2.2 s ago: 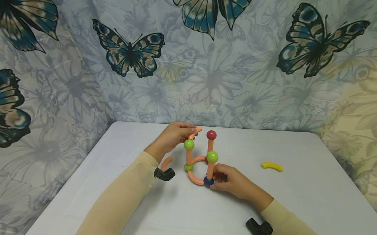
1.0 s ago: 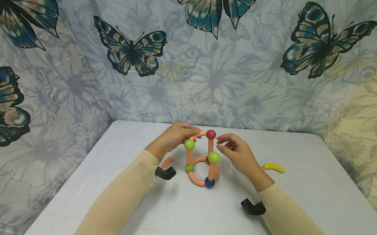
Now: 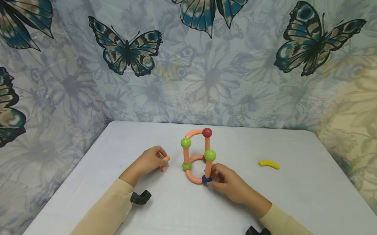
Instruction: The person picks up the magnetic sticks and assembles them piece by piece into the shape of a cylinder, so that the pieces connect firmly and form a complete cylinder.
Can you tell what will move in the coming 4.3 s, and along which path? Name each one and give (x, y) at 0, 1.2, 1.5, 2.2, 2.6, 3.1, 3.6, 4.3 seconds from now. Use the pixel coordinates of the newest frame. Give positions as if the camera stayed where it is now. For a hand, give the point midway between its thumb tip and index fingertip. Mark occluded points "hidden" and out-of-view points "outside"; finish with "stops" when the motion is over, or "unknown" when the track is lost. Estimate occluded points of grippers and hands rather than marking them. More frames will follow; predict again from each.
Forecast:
curved orange magnetic stick: (165, 161) (182, 164) (189, 163) (194, 157) stops
left hand: (172, 161) (187, 161) (196, 162) (198, 156) (197, 155) (187, 146) (196, 163) (193, 134)

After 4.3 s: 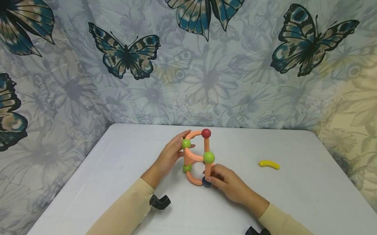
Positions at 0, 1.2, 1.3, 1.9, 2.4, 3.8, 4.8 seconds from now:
curved yellow magnetic stick: (269, 163) (269, 163) (269, 163) (269, 163) (269, 163) (256, 156) (236, 159)
left hand: (192, 135) (193, 136) (191, 136) (191, 166) stops
right hand: (211, 178) (210, 178) (211, 177) (249, 150) (279, 148) (258, 154) (239, 157)

